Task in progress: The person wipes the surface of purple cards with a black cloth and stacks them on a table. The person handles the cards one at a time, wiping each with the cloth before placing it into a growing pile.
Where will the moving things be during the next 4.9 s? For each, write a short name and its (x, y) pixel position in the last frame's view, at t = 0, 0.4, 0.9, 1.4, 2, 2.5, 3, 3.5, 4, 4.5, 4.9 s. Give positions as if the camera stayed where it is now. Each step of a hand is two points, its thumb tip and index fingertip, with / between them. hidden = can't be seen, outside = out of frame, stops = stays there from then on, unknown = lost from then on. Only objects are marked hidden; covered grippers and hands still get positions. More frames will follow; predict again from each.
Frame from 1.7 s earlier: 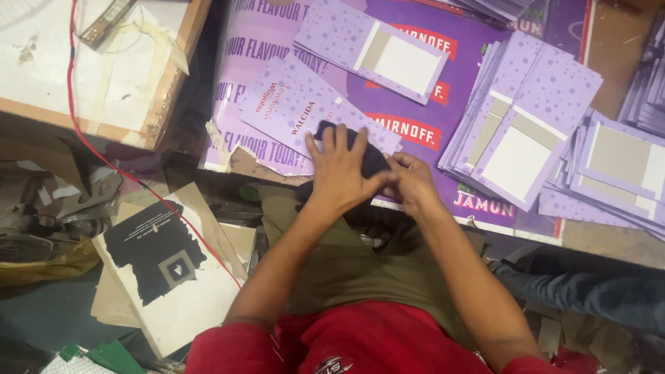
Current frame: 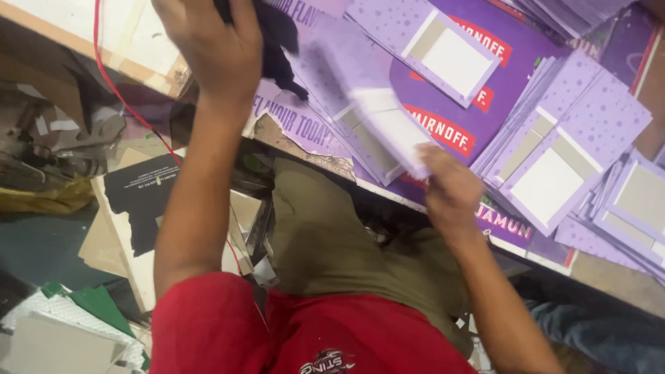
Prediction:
black cloth: hidden (309, 88) (302, 43) (300, 45) (434, 195) (549, 260) (552, 255) (565, 254) (508, 236) (516, 231) (362, 176)
purple dotted card: (366, 109) (366, 122) (391, 122) stops
purple dotted card: (575, 151) (575, 151) (611, 150) (599, 170) (627, 195) (650, 193) (646, 190) (652, 183) outside (614, 220) (482, 174)
right hand: (434, 169)/(431, 161) (398, 187)/(390, 174) (521, 181)/(604, 163) (571, 188)/(596, 171) (623, 209)/(626, 190) (584, 231)/(591, 205) (580, 240)/(586, 213) (574, 248)/(588, 216) outside (608, 283)/(629, 252) (536, 231)/(557, 190)

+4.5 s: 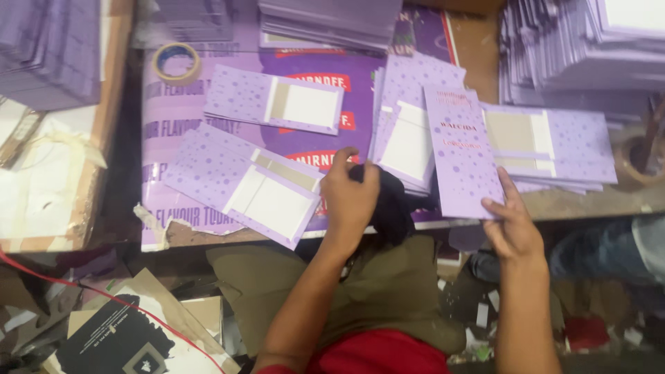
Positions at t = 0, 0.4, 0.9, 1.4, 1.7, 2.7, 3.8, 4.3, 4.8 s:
black cloth: (387, 203) (200, 239) (239, 206) (214, 149) (278, 196) (210, 161) (211, 184) (217, 181) (213, 173)
purple dotted card: (460, 151) (343, 174) (236, 177) (253, 177) (226, 169) (255, 185) (266, 194) (270, 195) (244, 193)
left hand: (365, 162)/(352, 148) (142, 228)/(140, 220) (292, 182)/(273, 164) (228, 144)/(211, 128) (296, 196)/(289, 187) (218, 155)/(203, 142) (209, 178)/(189, 178) (210, 172)/(190, 167) (206, 163)/(188, 159)
right hand: (489, 199)/(494, 165) (405, 193)/(407, 153) (313, 187)/(303, 179) (305, 186)/(299, 181) (304, 184)/(297, 184) (310, 188)/(304, 181) (319, 186)/(311, 182) (330, 182)/(323, 182) (295, 198)/(298, 161)

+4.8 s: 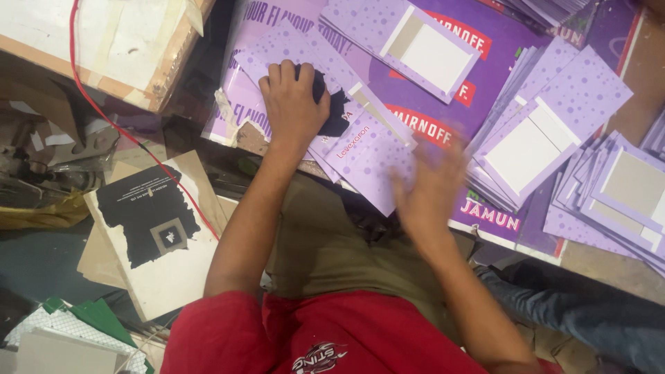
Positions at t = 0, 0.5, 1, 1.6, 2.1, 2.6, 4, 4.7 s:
black cloth: (324, 104) (331, 119) (322, 164) (208, 139) (321, 118) (349, 143) (276, 138) (285, 149)
purple dotted card: (343, 140) (334, 132) (330, 126) (339, 102) (310, 96) (311, 93) (301, 90) hidden
small stack of purple cards: (322, 102) (322, 102) (322, 102) (322, 102) (322, 102) (322, 102) (290, 99) (287, 61)
left hand: (323, 90)/(310, 77) (332, 114)/(326, 96) (323, 141)/(325, 132) (169, 133)/(191, 108) (326, 112)/(320, 86) (355, 133)/(351, 115) (274, 99)/(258, 100) (275, 118)/(268, 96)
right hand: (394, 174)/(423, 141) (345, 176)/(354, 148) (361, 180)/(387, 133) (386, 162)/(383, 144) (352, 186)/(331, 162) (356, 191)/(334, 170) (320, 116)/(352, 69) (347, 86)/(353, 62)

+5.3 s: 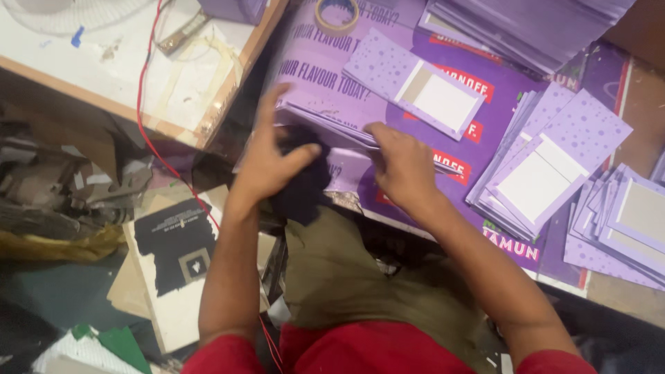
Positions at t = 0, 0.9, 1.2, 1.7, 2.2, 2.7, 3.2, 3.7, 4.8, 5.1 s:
black cloth: (301, 177) (316, 177) (315, 182) (312, 180) (298, 172) (357, 156) (295, 98) (330, 147) (409, 182) (355, 107)
purple dotted card: (556, 156) (556, 156) (556, 156) (543, 172) (485, 143) (373, 163) (380, 162) (396, 158) (369, 152) (380, 163)
small stack of purple cards: (359, 135) (364, 155) (350, 154) (347, 158) (344, 153) stops
left hand: (312, 149)/(282, 90) (327, 141)/(299, 122) (329, 149)/(295, 120) (330, 154)/(298, 119) (295, 134)/(267, 116) (394, 158)/(386, 133) (298, 62)/(278, 52) (362, 142)/(345, 115) (418, 182)/(417, 166) (378, 115)/(375, 102)
right hand: (379, 154)/(370, 135) (363, 158)/(356, 122) (389, 158)/(403, 120) (482, 191)/(550, 183) (471, 238)/(497, 184) (394, 236)/(387, 190) (416, 225)/(409, 168) (466, 183)/(417, 166) (411, 199)/(403, 196) (412, 199)/(405, 193)

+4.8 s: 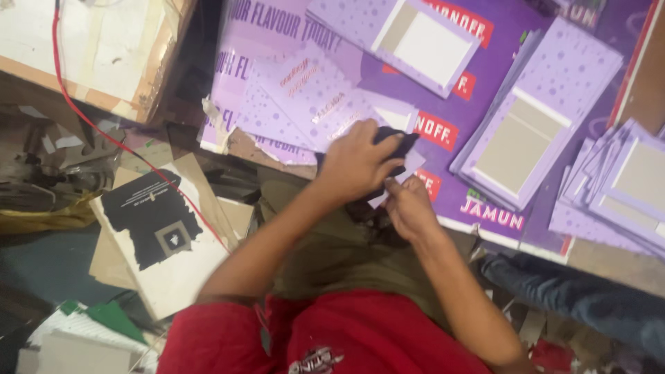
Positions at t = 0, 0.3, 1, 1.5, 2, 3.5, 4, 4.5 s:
black cloth: (379, 156) (311, 70) (350, 131) (236, 78) (193, 113) (250, 89) stops
purple dotted card: (338, 119) (350, 132) (342, 129) (359, 126) (299, 121) (322, 128) stops
purple dotted card: (542, 114) (542, 114) (542, 114) (542, 114) (542, 114) (542, 114) (531, 116) (599, 139)
left hand: (389, 156)/(388, 136) (339, 78)/(334, 62) (358, 129)/(361, 113) (217, 44)/(204, 37) (170, 82)/(163, 77) (248, 75)/(229, 69) (248, 75)/(228, 67) (242, 73)/(226, 62)
right hand: (386, 171)/(378, 167) (387, 172)/(381, 163) (391, 167)/(384, 159) (400, 183)/(397, 190) (390, 142)/(353, 127) (442, 141)/(456, 116) (484, 145)/(537, 124) outside/(593, 123)

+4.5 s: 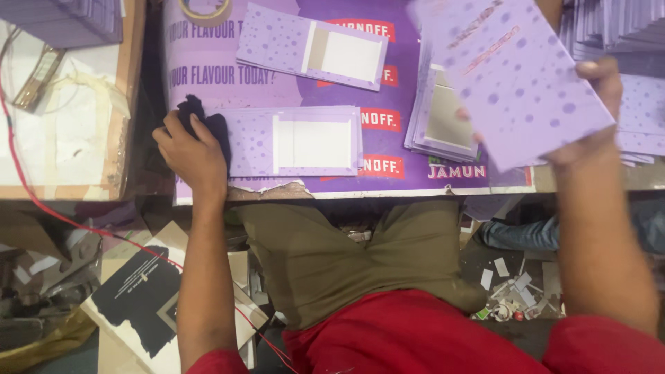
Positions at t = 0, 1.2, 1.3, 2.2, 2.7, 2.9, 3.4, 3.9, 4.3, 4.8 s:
black cloth: (206, 130) (279, 127) (347, 137) (247, 141) (177, 157) (181, 151) (179, 148) (174, 138) (175, 152) (378, 162)
purple dotted card: (514, 73) (301, 142) (290, 136) (264, 161) (276, 156) (267, 145) stops
purple dotted card: (449, 104) (449, 104) (449, 104) (449, 104) (449, 104) (449, 104) (450, 79) (459, 84) (362, 108) (345, 131)
purple dotted card: hidden hidden hidden hidden hidden hidden hidden (527, 78) (457, 58) (556, 76)
left hand: (195, 118)/(177, 113) (288, 114)/(278, 100) (349, 143)/(345, 130) (252, 152)/(228, 128) (178, 146)/(144, 127) (173, 143)/(137, 126) (167, 150)/(134, 134) (170, 142)/(138, 128) (162, 143)/(129, 130) (375, 170)/(366, 142)
right hand: (576, 77)/(505, 61) (358, 148)/(349, 148) (358, 150)/(349, 147) (355, 176)/(316, 168) (363, 178)/(326, 168) (391, 144)/(390, 115) (414, 127)/(469, 100) (538, 90)/(505, 74) (518, 73)/(458, 52) (612, 115)/(519, 87)

